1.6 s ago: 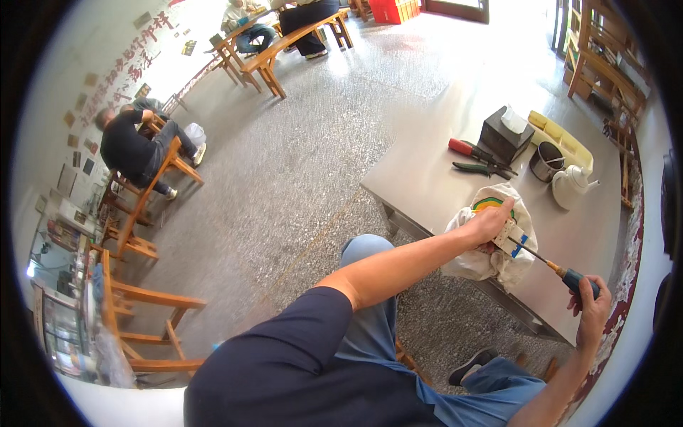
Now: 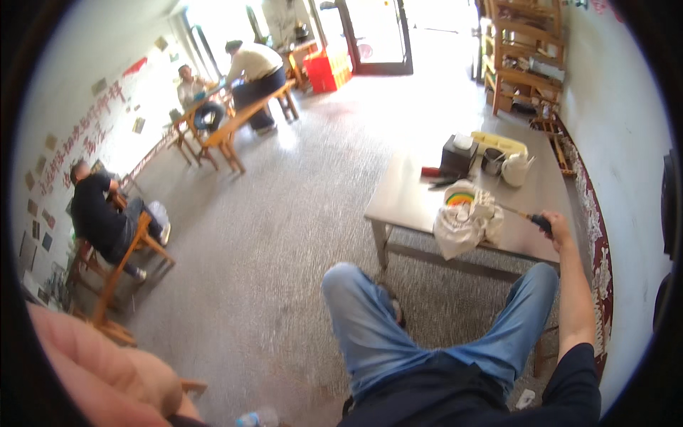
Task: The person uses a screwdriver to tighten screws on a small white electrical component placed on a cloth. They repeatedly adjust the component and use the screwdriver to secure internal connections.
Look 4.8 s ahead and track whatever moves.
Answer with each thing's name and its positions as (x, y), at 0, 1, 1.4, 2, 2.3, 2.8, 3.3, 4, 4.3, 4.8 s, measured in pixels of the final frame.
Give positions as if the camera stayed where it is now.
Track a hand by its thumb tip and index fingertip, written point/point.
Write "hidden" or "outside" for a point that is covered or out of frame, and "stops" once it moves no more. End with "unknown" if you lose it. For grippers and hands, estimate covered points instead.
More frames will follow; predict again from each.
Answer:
screwdriver with dark green and orange handle: (529, 217) (521, 207) (518, 208) stops
right hand: (544, 207)/(542, 212) (545, 197)/(541, 196) (538, 200)/(533, 202) stops

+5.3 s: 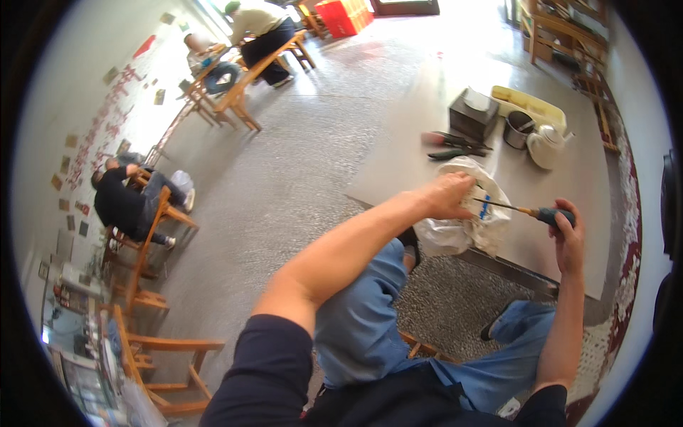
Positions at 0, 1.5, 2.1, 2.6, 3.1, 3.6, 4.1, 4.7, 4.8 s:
screwdriver with dark green and orange handle: (530, 212) (526, 219) (524, 221) (527, 221) (523, 221) (512, 221) (509, 222) (515, 227) (517, 227)
white circuit breaker with blue switches: (477, 202) (469, 204) (468, 205) (470, 204) (461, 202) (452, 199) (454, 201) (461, 203) (463, 204)
left hand: (468, 217)/(470, 186) (462, 218)/(468, 187) (461, 218)/(468, 187) (464, 217)/(469, 188) (453, 216)/(463, 187) (443, 213)/(456, 185) (445, 213)/(455, 186) (452, 214)/(459, 189) (454, 215)/(460, 190)
right hand: (559, 214)/(558, 201) (551, 222)/(550, 217) (548, 233)/(548, 218) (551, 223)/(549, 217) (549, 226)/(548, 218) (536, 228)/(538, 216) (533, 229)/(538, 219) (542, 227)/(544, 227) (545, 225)/(546, 225)

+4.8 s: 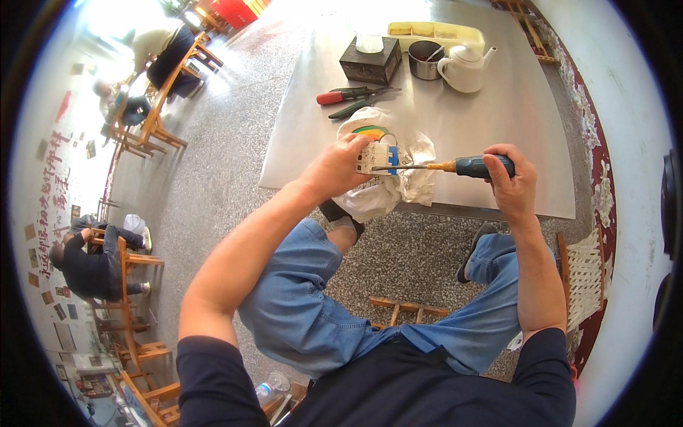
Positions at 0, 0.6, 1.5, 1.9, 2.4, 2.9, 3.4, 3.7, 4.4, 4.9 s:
screwdriver with dark green and orange handle: (448, 167) (460, 156) (461, 157) (466, 154) (466, 154) (465, 154) (466, 155) (469, 154) (467, 154) (469, 148)
white circuit breaker with blue switches: (379, 158) (389, 153) (397, 149) (400, 148) (399, 148) (396, 149) (395, 149) (399, 149) stops
left hand: (373, 171)/(372, 143) (385, 172)/(382, 135) (401, 172)/(389, 130) (405, 170)/(391, 133) (405, 169)/(390, 133) (397, 172)/(388, 126) (393, 168)/(389, 118) (399, 165)/(393, 127) (401, 162)/(391, 135) (406, 160)/(405, 125)
right hand: (482, 156)/(485, 156) (496, 160)/(492, 141) (497, 154)/(491, 136) (502, 145)/(492, 138) (502, 147)/(495, 135) (499, 150)/(491, 138) (502, 151)/(494, 134) (506, 156)/(498, 135) (507, 157)/(499, 131) (505, 152)/(497, 125)

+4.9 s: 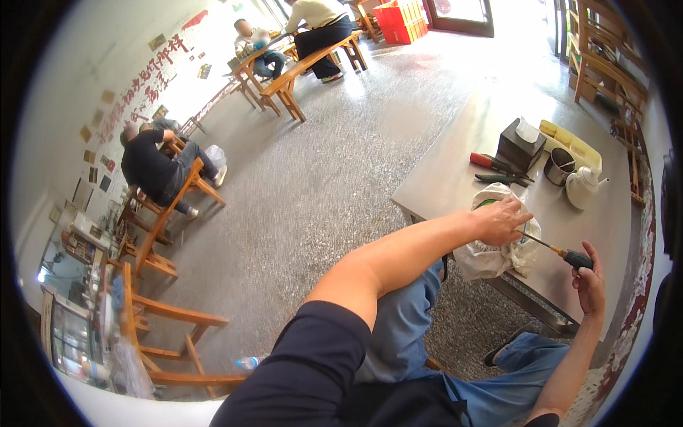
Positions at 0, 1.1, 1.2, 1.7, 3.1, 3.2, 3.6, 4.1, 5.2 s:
left hand: (518, 239)/(528, 212) (521, 241)/(521, 234) (520, 242)/(521, 235) (515, 244)/(522, 234) (518, 242)/(520, 238) (514, 244)/(523, 234) (497, 236)/(514, 203) (497, 236)/(510, 209) (496, 235)/(507, 207)
right hand: (583, 266)/(586, 242) (590, 264)/(585, 257) (589, 266)/(584, 260) (587, 270)/(581, 266) (588, 272)/(585, 261) (587, 275)/(585, 262) (581, 284)/(584, 262) (579, 282)/(584, 259) (588, 267)/(574, 283)

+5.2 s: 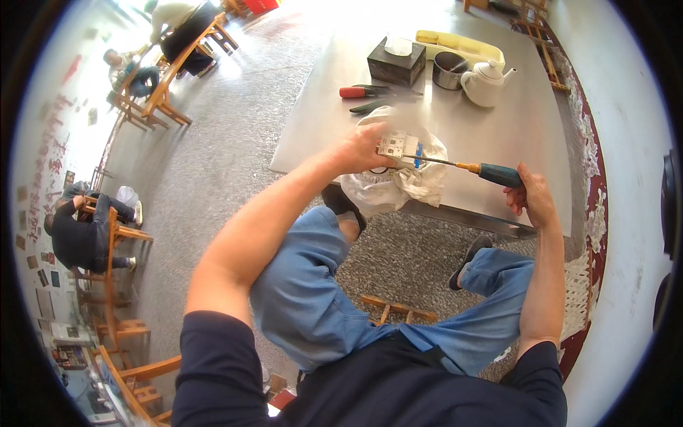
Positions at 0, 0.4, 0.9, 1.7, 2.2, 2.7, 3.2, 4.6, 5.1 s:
left hand: (393, 165)/(396, 131) (403, 165)/(402, 126) (399, 167)/(401, 130) (400, 166)/(401, 130) (400, 167)/(402, 130) (402, 168)/(402, 128) (402, 167)/(399, 130) (408, 169)/(394, 133) (412, 167)/(396, 130)
right hand: (520, 165)/(510, 187) (520, 163)/(511, 170) (522, 168)/(512, 187) (514, 168)/(503, 168) (505, 172)/(498, 163) (502, 176)/(496, 162) (504, 167)/(497, 157) (499, 169)/(495, 156) (499, 164)/(494, 155)

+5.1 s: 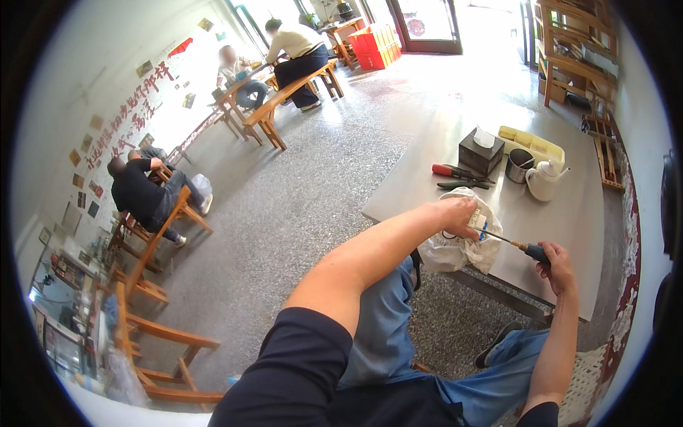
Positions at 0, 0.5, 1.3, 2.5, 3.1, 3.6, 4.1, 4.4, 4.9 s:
screwdriver with dark green and orange handle: (522, 247) (526, 247) (526, 248) (526, 245) (526, 244) (526, 245) (517, 254) (508, 254) (502, 250)
white circuit breaker with blue switches: (476, 222) (480, 223) (480, 225) (470, 208) stops
left hand: (474, 239)/(468, 208) (477, 240)/(471, 210) (476, 241)/(475, 208) (466, 220)/(463, 199) (477, 219)/(475, 196) (476, 222)/(473, 195) stops
right hand: (542, 248)/(540, 241) (547, 254)/(546, 239) (549, 247)/(545, 247) (542, 252)/(534, 244) (536, 259)/(534, 246) (536, 260)/(534, 247) (524, 267)/(519, 254) (507, 252)/(498, 246) (497, 240)/(488, 236)

